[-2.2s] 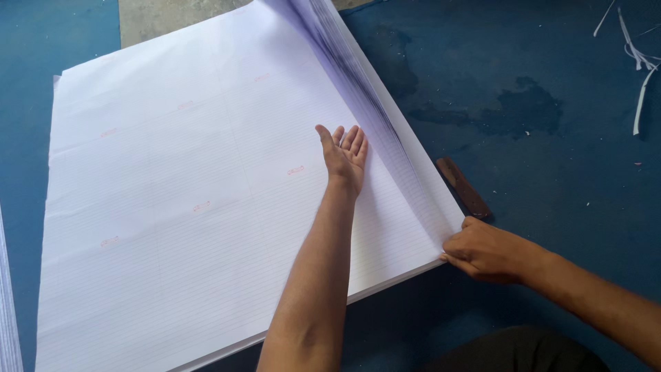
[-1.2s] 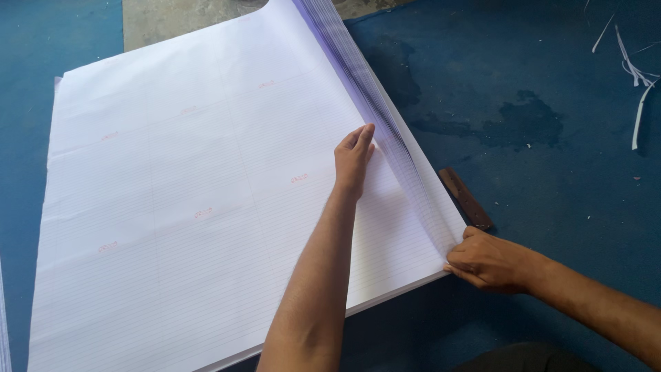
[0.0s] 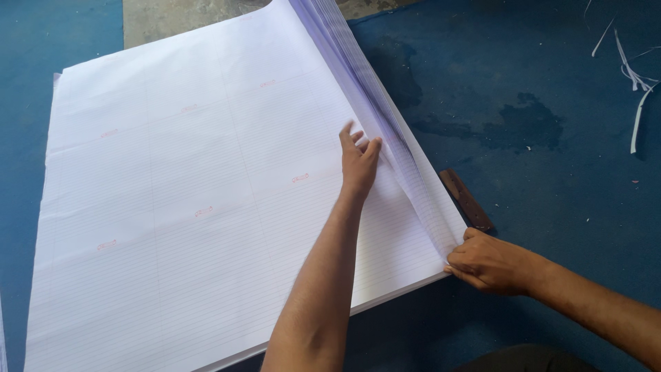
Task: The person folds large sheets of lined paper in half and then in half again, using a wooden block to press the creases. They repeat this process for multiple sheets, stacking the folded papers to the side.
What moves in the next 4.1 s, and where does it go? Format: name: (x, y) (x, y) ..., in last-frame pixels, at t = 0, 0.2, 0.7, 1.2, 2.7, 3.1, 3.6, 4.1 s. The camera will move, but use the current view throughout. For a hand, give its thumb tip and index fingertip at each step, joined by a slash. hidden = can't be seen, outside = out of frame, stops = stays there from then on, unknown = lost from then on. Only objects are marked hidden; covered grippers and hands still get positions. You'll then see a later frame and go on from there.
left hand: (376, 138)/(354, 123) (377, 146)/(373, 128) (380, 138)/(376, 136) (377, 140)/(374, 151) (382, 134)/(373, 135) (380, 138)/(378, 137) (377, 148)/(356, 113) (390, 129)/(378, 133)

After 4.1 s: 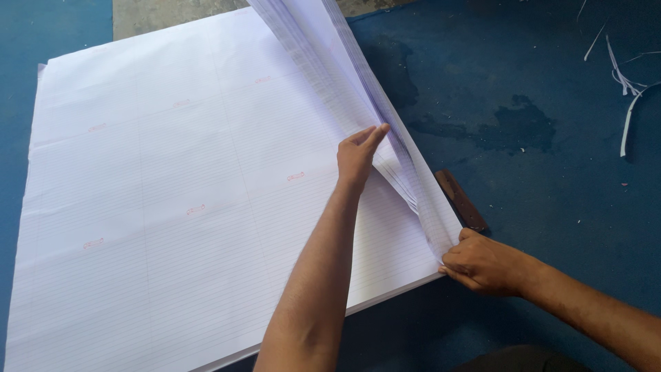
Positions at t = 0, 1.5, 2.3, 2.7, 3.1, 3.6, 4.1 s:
left hand: (387, 128)/(374, 132) (380, 142)/(374, 130) (393, 128)/(384, 135) (391, 129)/(385, 135) (387, 133)/(382, 134) (382, 137)/(380, 138) (377, 140)/(376, 148)

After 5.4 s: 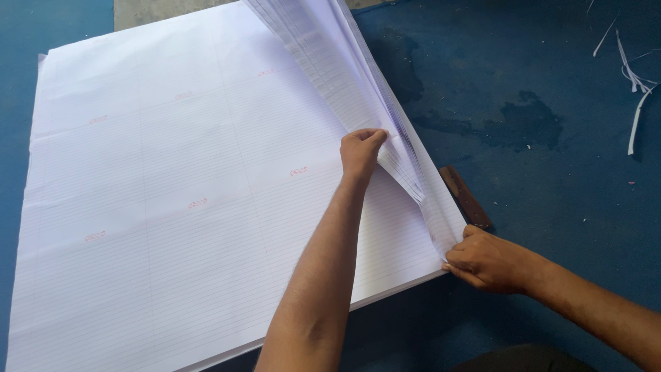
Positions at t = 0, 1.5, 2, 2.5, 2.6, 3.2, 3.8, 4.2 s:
bunch of large lined paper sheets: (207, 167) (213, 161) (226, 155) (235, 152) (237, 151) (231, 154) (233, 151) (241, 151)
left hand: (385, 133)/(383, 135) (369, 130)/(374, 136) (373, 122)/(355, 107) (374, 131)/(364, 123) (394, 155)/(395, 148) (367, 270)/(386, 270) (216, 299)/(232, 288) (123, 318)/(144, 302)
right hand: (443, 274)/(463, 277) (405, 185)/(427, 168) (399, 190)/(420, 170) (439, 214)/(439, 193) (438, 215)/(440, 192) (439, 196)/(440, 183) (442, 198)/(447, 184) (442, 204)/(448, 188)

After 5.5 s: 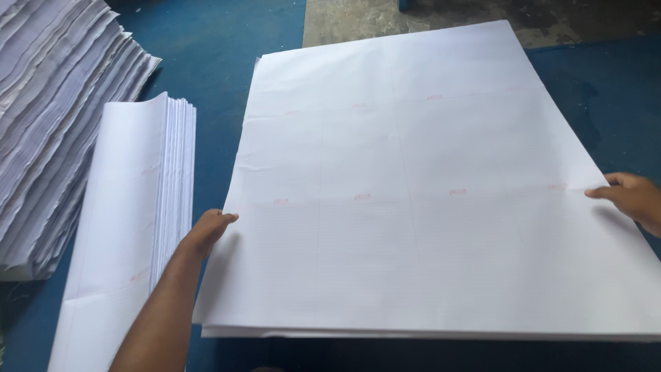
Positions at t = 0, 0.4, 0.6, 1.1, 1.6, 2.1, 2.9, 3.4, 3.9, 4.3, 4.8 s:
bunch of large lined paper sheets: (403, 165) (404, 172) (403, 166) (397, 165) (398, 167) (399, 172) (394, 169) (380, 149) (378, 62) outside outside
left hand: (237, 216)/(228, 219) (250, 163)/(239, 161) (254, 136)/(243, 130) (267, 108)/(254, 102) (276, 101)/(275, 94) (293, 94)/(296, 99) (289, 72)/(294, 68) (236, 7)/(242, 18) outside outside outside
right hand: (587, 195)/(597, 189) (561, 133)/(580, 123) (546, 106)/(573, 101) (490, 76)/(517, 60) (484, 79)/(491, 50) (469, 74)/(479, 77) (480, 44)/(475, 26) outside outside outside outside

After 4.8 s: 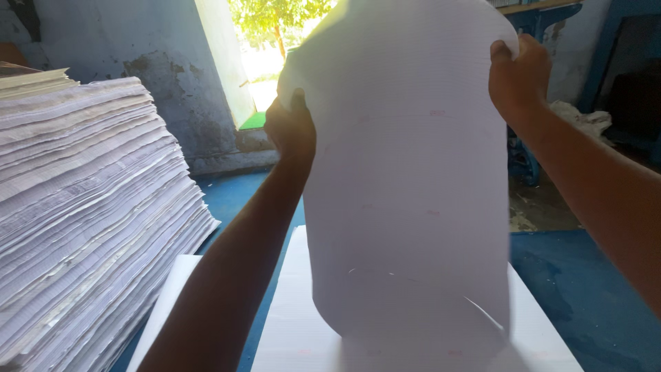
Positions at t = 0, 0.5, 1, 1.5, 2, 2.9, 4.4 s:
bunch of large lined paper sheets: (403, 165) (402, 167) (407, 180) (403, 239) (405, 284) (416, 307) (420, 310)
left hand: (300, 89)/(292, 91) (299, 85)/(295, 91) (286, 51)/(280, 66) (266, 78)/(253, 79) (307, 161)/(299, 165) (333, 223)/(333, 231) (279, 297)/(270, 295)
right hand: (496, 43)/(499, 60) (493, 28)/(497, 36) (517, 4)/(530, 4) (485, 57)/(506, 57) (457, 139)/(468, 133) (453, 219)/(460, 225) (549, 288)/(560, 296)

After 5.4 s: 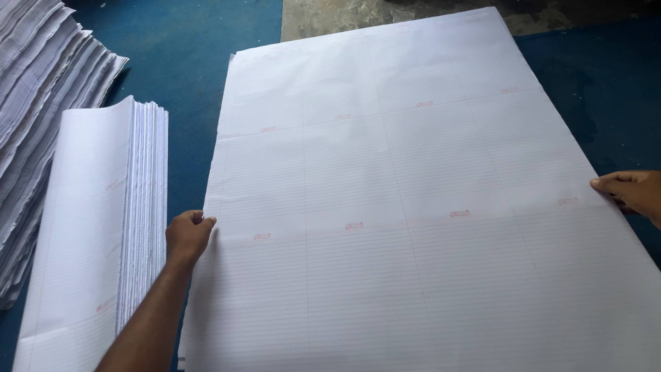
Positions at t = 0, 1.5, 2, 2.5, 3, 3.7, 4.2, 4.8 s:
left hand: (212, 220)/(199, 215) (192, 344)/(188, 351) (189, 331)/(190, 334) (199, 287)/(195, 285) (198, 293)/(204, 299) (197, 300)/(201, 304) (202, 297)/(201, 299) (209, 296)/(210, 290)
right hand: (591, 182)/(598, 189) (640, 286)/outside (641, 281)/(647, 298) (642, 247)/(644, 251) (644, 263)/(650, 269) (651, 275)/(653, 286) (654, 258)/(654, 271) outside/(656, 259)

